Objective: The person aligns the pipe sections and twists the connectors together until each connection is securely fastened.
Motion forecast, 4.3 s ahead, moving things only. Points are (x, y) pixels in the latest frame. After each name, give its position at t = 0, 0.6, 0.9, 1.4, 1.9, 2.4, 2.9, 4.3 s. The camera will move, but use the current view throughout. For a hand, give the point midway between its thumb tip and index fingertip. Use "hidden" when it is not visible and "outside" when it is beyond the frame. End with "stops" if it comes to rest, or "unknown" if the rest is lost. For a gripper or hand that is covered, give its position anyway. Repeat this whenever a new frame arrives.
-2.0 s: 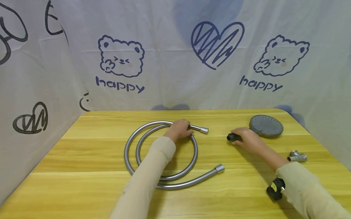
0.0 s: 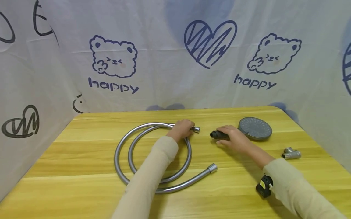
right hand: (213, 134) (222, 130) (224, 130) (222, 133) (221, 132) (219, 130) stops

